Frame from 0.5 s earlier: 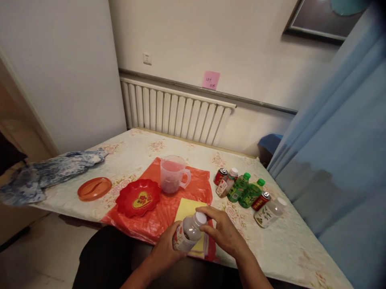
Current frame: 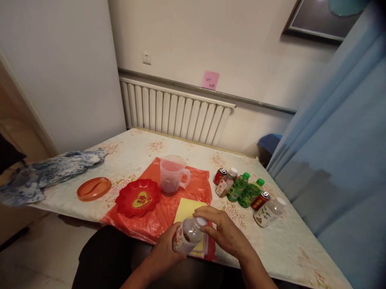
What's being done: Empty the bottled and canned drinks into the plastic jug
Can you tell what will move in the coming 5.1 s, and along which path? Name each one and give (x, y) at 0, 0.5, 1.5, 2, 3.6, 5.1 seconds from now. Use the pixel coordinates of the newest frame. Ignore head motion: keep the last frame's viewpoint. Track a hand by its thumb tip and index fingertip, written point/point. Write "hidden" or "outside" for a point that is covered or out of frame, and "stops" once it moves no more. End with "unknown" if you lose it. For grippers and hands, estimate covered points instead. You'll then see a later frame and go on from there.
clear bottle with red and white label: (188, 235) (188, 237) (189, 232) (202, 224) (251, 202) (250, 204)
left hand: (184, 253)/(188, 225) (185, 254)/(189, 226) (185, 253)/(189, 224) (202, 244)/(201, 216) unknown
right hand: (199, 227)/(191, 216) (199, 229)/(191, 218) (201, 231)/(198, 208) (203, 243)/(202, 217) (248, 204)/(255, 201) (229, 231)/(226, 225)

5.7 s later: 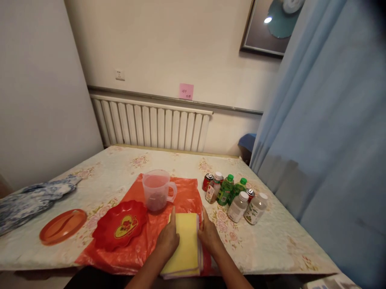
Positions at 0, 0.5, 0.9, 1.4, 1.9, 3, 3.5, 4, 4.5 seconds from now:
clear bottle with red and white label: (238, 206) (238, 206) (238, 206) (238, 206) (236, 205) (185, 180) (176, 171) (166, 171) (165, 174)
left hand: (173, 235)/(173, 210) (176, 235)/(173, 209) (177, 234)/(176, 209) (185, 235)/(187, 225) (191, 240)/(195, 231) (156, 223)/(157, 218) (153, 231)/(154, 226) (152, 234)/(155, 225) (150, 232)/(154, 222)
right hand: (201, 228)/(201, 206) (204, 229)/(203, 205) (204, 229)/(202, 207) (235, 214)/(245, 210) (230, 208)/(237, 205) (193, 185)/(187, 174) (185, 166)/(178, 163) (171, 164)/(168, 163) (173, 168)/(167, 165)

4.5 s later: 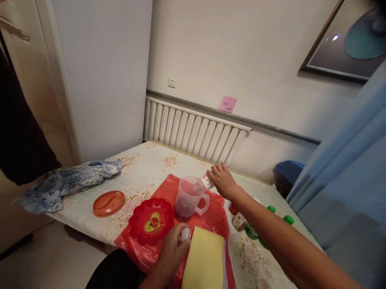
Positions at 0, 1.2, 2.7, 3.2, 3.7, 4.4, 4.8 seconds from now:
clear bottle with red and white label: (206, 182) (212, 248) (165, 185) stops
clear bottle with white leaf-print label: (301, 260) (301, 260) (301, 260) (301, 260) (301, 255) (237, 252) (221, 238)
left hand: (187, 240)/(190, 229) (203, 247)/(206, 239) (172, 176)/(170, 173) (170, 174)/(169, 164) unknown
right hand: (215, 179)/(209, 174) (222, 265)/(216, 242) unknown

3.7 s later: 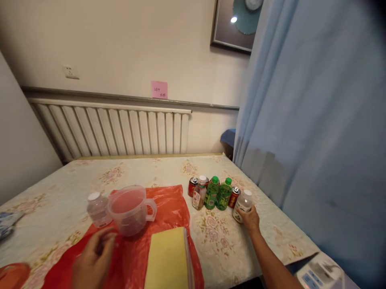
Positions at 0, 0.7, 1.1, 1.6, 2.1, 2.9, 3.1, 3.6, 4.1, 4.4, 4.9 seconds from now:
clear bottle with white leaf-print label: (243, 206) (186, 248) (164, 248) (163, 197) (156, 185) (145, 182) (147, 183) (154, 194) (157, 245) (159, 254) (152, 270)
right hand: (238, 206)/(245, 204) (191, 258)/(183, 236) (173, 254)/(164, 243) (168, 203)/(160, 194) (159, 186)/(151, 183) (138, 187)/(134, 187) (142, 187)/(136, 186) (155, 203)/(153, 194) (165, 258)/(156, 237) (166, 267)/(157, 244) outside/(151, 251)

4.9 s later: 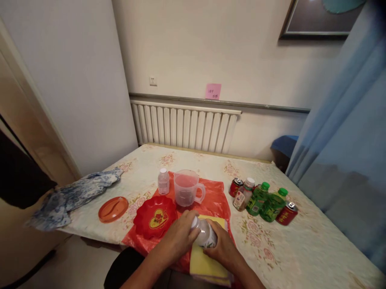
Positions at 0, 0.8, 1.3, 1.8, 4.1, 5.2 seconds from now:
clear bottle with white leaf-print label: (205, 234) (149, 183) stops
green tea bottle with green cap: (273, 206) (273, 206) (273, 206) (273, 206) (270, 211) (207, 209)
left hand: (196, 229)/(200, 219) (146, 172)/(146, 168) (153, 175)/(152, 171) (147, 174)/(144, 168) unknown
right hand: (208, 249)/(203, 220) (210, 260)/(207, 237) unknown

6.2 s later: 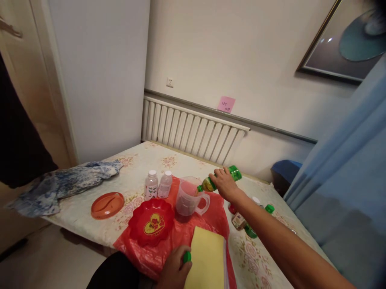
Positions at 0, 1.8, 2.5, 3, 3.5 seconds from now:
green tea bottle with green cap: (220, 179) (213, 217) (214, 236) (209, 245) (203, 242)
left hand: (189, 264)/(193, 257) (197, 216)/(197, 208) (199, 232)/(203, 229) (198, 238)/(202, 233) (195, 236)/(201, 231)
right hand: (216, 181)/(211, 178) (216, 225)/(211, 210) (220, 247)/(214, 234) (214, 260)/(208, 240) (204, 260)/(200, 232)

